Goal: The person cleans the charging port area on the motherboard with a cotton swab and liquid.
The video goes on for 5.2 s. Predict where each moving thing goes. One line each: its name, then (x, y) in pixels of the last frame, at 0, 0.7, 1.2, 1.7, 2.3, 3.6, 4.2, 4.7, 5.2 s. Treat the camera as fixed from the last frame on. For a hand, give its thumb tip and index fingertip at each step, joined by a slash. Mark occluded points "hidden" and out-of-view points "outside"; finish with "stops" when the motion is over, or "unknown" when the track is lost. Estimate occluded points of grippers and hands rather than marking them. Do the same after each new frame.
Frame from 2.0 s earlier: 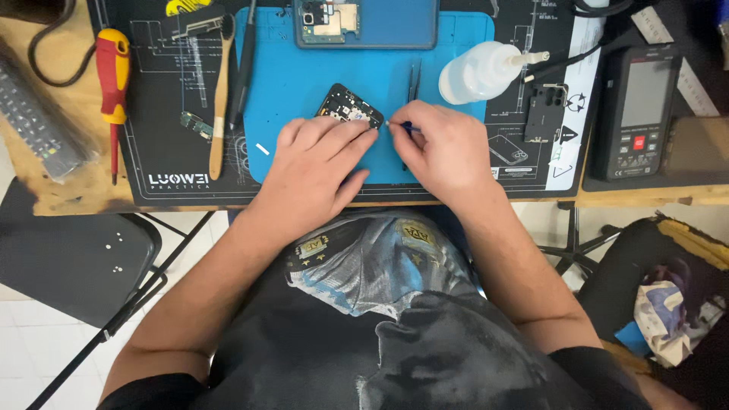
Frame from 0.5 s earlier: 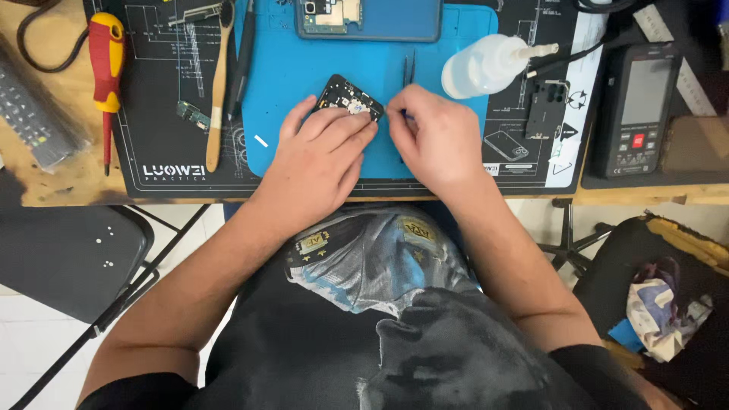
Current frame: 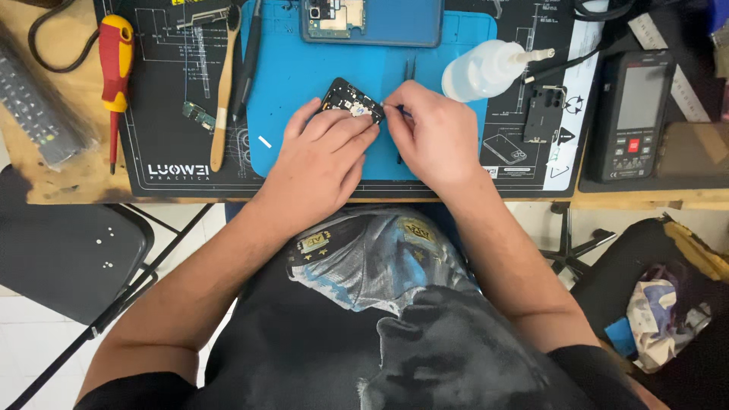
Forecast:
black opened smartphone: (347, 108) (347, 107) (342, 146) (332, 140) (330, 139) (328, 140) (326, 141) (322, 164) (324, 168)
blue-stemmed cotton swab: (401, 110) (403, 118) (398, 136) (367, 117) (380, 123) (356, 96) (362, 96) (383, 113) (396, 124)
black tweezers: (409, 76) (409, 76) (409, 76) (409, 76) (409, 76) hidden hidden (388, 164) (403, 182)
left hand: (365, 159)/(379, 134) (365, 158)/(378, 135) (353, 177)/(361, 135) (350, 171)/(341, 109) (358, 167)/(342, 110) (357, 170)/(334, 117) (356, 168)/(333, 116) (339, 198)/(350, 140) (340, 198)/(351, 145)
right hand: (394, 107)/(389, 110) (398, 119)/(397, 120) (388, 134)/(385, 134) (370, 113)/(370, 115) (378, 128)/(378, 131) (358, 99)/(357, 104) (362, 101)/(360, 104) (372, 116)/(375, 121) (388, 130)/(386, 131)

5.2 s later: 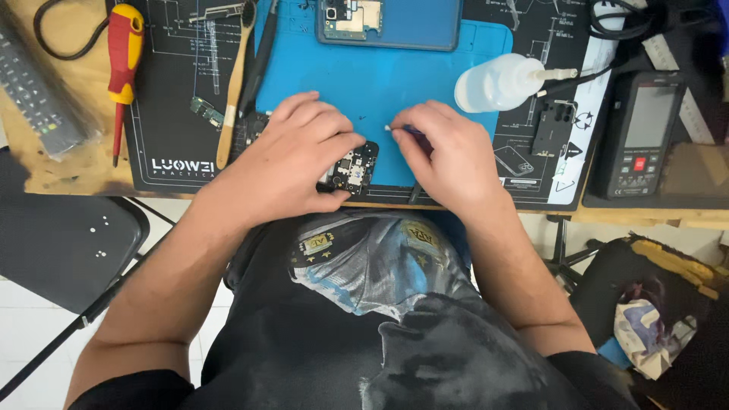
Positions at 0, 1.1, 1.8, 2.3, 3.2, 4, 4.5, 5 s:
black opened smartphone: (333, 171) (321, 146) (336, 148) (334, 135) stops
left hand: (347, 202)/(361, 149) (352, 200)/(325, 119) (354, 203)/(349, 124) (355, 197)/(319, 107) stops
right hand: (400, 136)/(397, 137) (360, 122)/(359, 130) (383, 131)/(379, 137) (362, 105)/(362, 117) (337, 86)/(347, 98) (328, 76)/(334, 89) (348, 92)/(355, 106) (361, 106)/(366, 119)

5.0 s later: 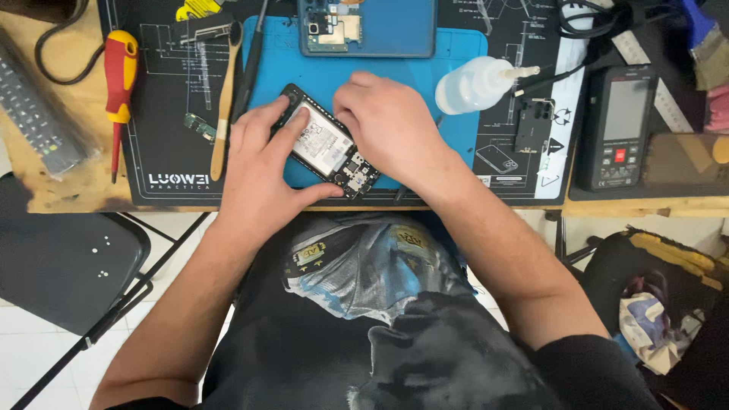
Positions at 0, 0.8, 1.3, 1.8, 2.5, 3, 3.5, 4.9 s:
black opened smartphone: (322, 142) (325, 144) (321, 142) (324, 150) (323, 156) (323, 155) (327, 172) (340, 178)
blue-stemmed cotton swab: hidden (421, 161) (417, 158) (400, 177) (406, 191) (407, 192) (415, 178) (410, 177)
left hand: (342, 201)/(307, 118) (341, 201)/(307, 120) (336, 187)/(295, 96) (308, 132)/(286, 80) (302, 145)/(286, 106) (304, 141)/(286, 101) (347, 183)/(335, 164) (368, 182)/(375, 168)
right hand: (345, 114)/(351, 127) (408, 168)/(405, 169) (399, 155)/(403, 164) (357, 201)/(385, 160) (368, 201)/(382, 185) (371, 197)/(382, 183) (378, 191)/(391, 163) (390, 176)/(388, 168)

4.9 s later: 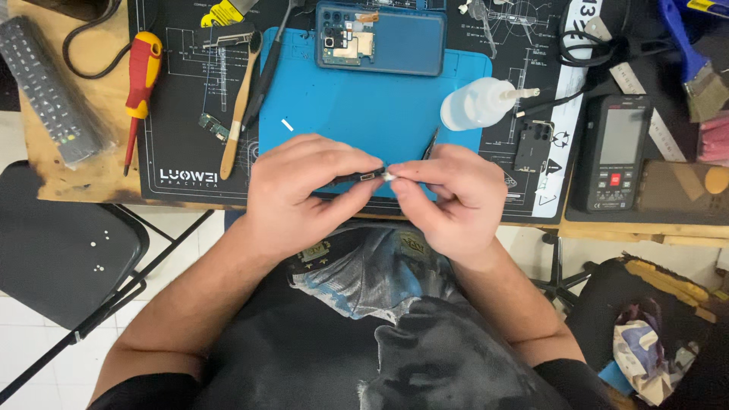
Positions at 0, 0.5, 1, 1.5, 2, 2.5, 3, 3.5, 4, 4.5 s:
blue-stemmed cotton swab: (415, 182) (417, 177) (423, 170) (409, 173) (418, 168) (418, 169) (415, 170) (413, 169) (411, 171) (414, 180)
left hand: (373, 185)/(382, 171) (373, 183)/(381, 169) (373, 182)/(380, 167) (369, 176)/(377, 161) (374, 180)/(378, 163) (371, 177)/(377, 160) (368, 176)/(374, 159) (368, 175)/(374, 158) (369, 175)/(375, 158) (369, 175)/(368, 160)
right hand: (395, 180)/(394, 172) (396, 176)/(395, 172) (394, 167)/(395, 167) (388, 171)/(383, 171) (393, 165)/(389, 163) (394, 165)/(390, 167) (390, 167)/(388, 168) (387, 165)/(385, 167) (385, 167)/(385, 172) (392, 179)/(388, 174)

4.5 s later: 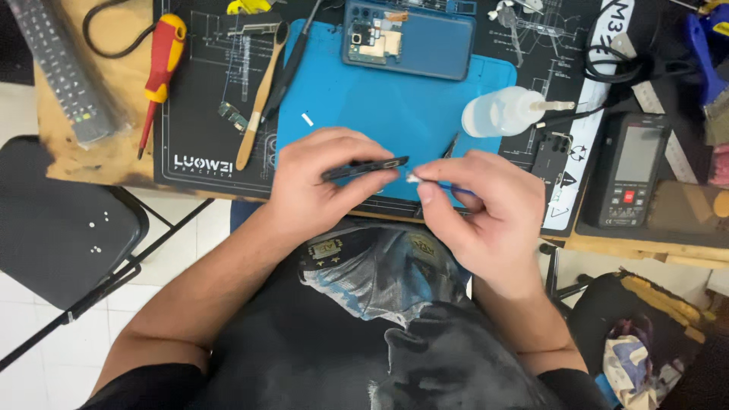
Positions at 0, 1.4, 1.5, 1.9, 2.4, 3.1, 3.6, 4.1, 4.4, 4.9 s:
black opened smartphone: (362, 169) (366, 165) (367, 165) (375, 160) (376, 159) (375, 160) (372, 159) (372, 158) (373, 158) (371, 165)
blue-stemmed cotton swab: (443, 186) (372, 165) (377, 161) (414, 151) (413, 154) (412, 153) (411, 156) (416, 154) (413, 155) (455, 164)
left hand: (393, 177)/(395, 162) (364, 178)/(363, 176) (364, 176)/(361, 170) (369, 175)/(367, 163) (366, 173)/(368, 167) (370, 170)/(369, 164) (368, 172)/(363, 166) (370, 173)/(363, 163) (371, 173)/(363, 167) (386, 178)/(380, 167)
right hand: (421, 183)/(418, 178) (377, 168)/(378, 167) (382, 165)/(385, 164) (398, 154)/(401, 154) (393, 154)/(398, 153) (394, 152)/(397, 154) (393, 156)/(397, 156) (398, 153)/(401, 154) (395, 154)/(398, 155) (429, 162)/(435, 160)

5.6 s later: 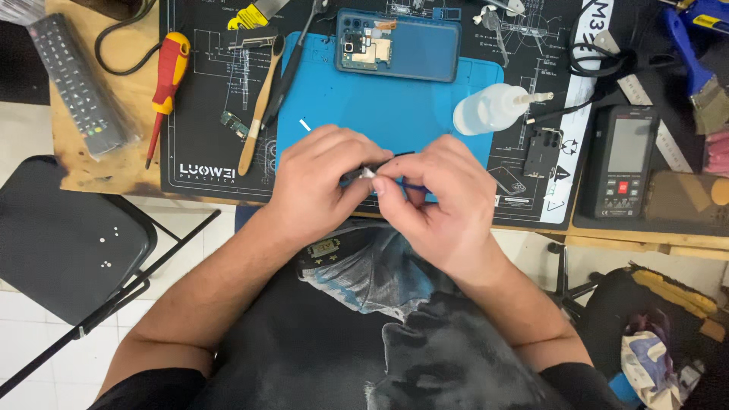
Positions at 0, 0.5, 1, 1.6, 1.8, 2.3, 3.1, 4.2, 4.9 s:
black opened smartphone: (360, 171) (362, 171) (370, 166) (337, 118) (332, 116) (335, 117) (343, 115) (355, 151) (339, 130)
blue-stemmed cotton swab: (400, 183) (422, 174) (407, 191) (424, 176) (424, 173) (410, 165) hidden (433, 136) (411, 129)
left hand: (387, 176)/(387, 163) (388, 173)/(390, 166) (390, 171)/(388, 161) (366, 113)/(344, 113) (362, 106)/(339, 103) (363, 108)/(339, 110) (370, 114)/(347, 114) (382, 162)/(380, 152) (344, 141)/(347, 128)
right hand: (381, 174)/(380, 177) (399, 166)/(402, 168) (381, 184)/(386, 189) (403, 173)/(408, 177) (404, 169)/(409, 173) (398, 164)/(396, 170) (495, 262)/(491, 257) (437, 153)/(431, 145) (417, 137)/(402, 134)

